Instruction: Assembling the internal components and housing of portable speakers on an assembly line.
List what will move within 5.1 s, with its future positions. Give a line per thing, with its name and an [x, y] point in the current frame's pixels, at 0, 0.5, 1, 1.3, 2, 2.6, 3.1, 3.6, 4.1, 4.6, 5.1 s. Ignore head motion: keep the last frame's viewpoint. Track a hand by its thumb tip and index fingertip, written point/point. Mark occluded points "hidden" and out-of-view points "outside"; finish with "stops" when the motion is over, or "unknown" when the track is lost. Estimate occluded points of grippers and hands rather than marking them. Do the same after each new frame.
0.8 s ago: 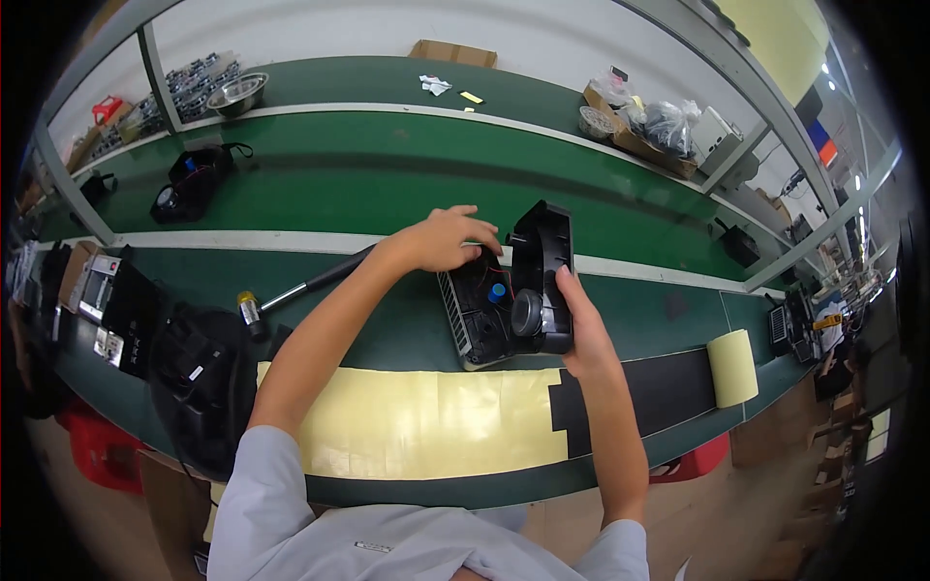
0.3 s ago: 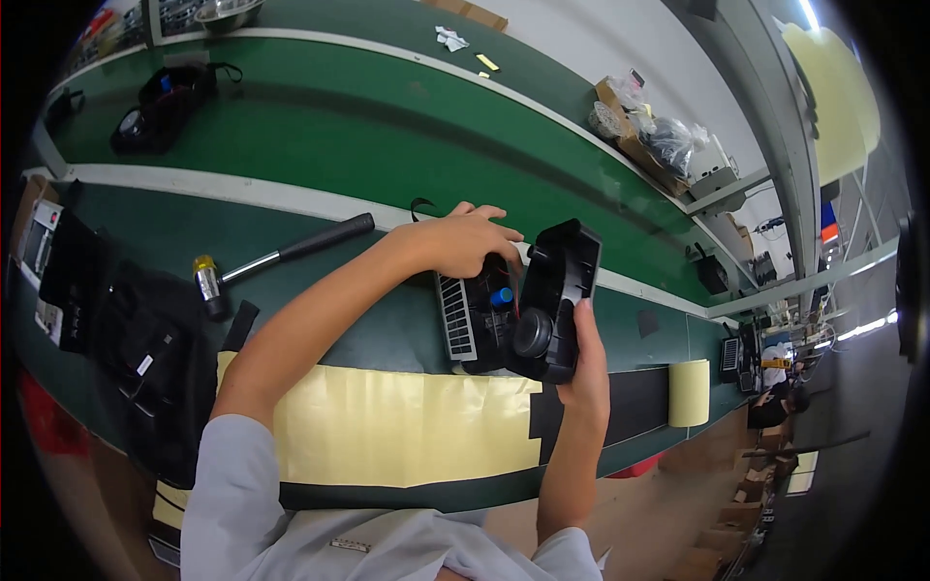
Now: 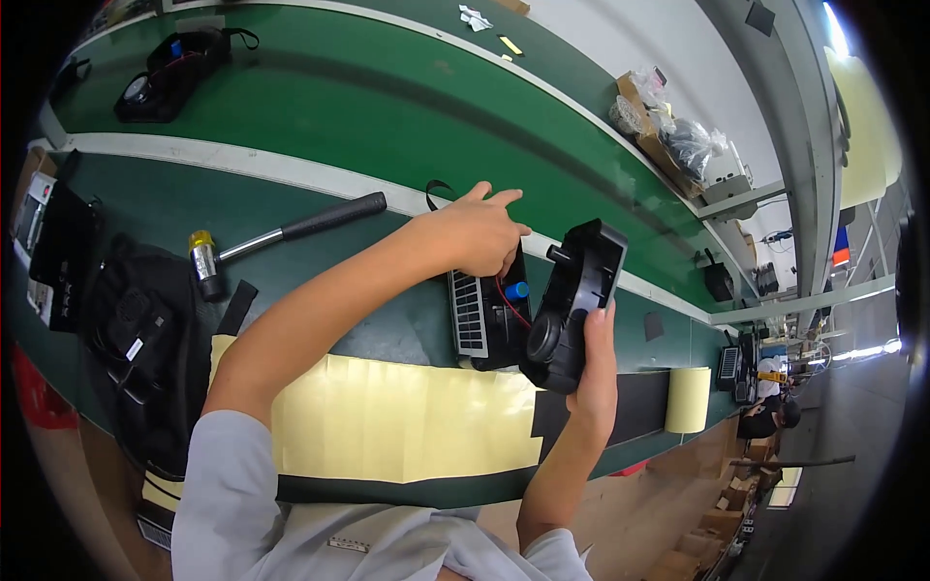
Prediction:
black speaker front cover with round driver: [573, 306] [538, 293] [527, 278] [524, 278] [520, 273] [523, 277] [531, 277] [531, 277] [522, 276] [532, 273] [544, 276]
black speaker body with solar panel: [488, 308] [484, 298] [485, 300] [485, 299] [486, 300] [488, 301] [490, 300] [486, 301] [488, 301] [495, 299] [512, 297]
left hand: [484, 259]/[494, 277] [489, 214]/[483, 213] [473, 217]/[472, 215] [465, 230]/[459, 222] [473, 232]/[458, 220] [474, 232]/[466, 226] [473, 235]/[468, 229] [472, 233]/[455, 220] [471, 235]/[466, 229] [473, 231]/[468, 222] [480, 241]/[483, 233]
right hand: [600, 304]/[586, 278] [531, 291]/[567, 252] [491, 300]/[544, 245] [488, 297]/[542, 245] [487, 301]/[540, 240] [486, 296]/[539, 248] [491, 301]/[549, 248] [494, 301]/[550, 249] [483, 304]/[536, 243] [499, 311]/[540, 245] [508, 315]/[550, 242]

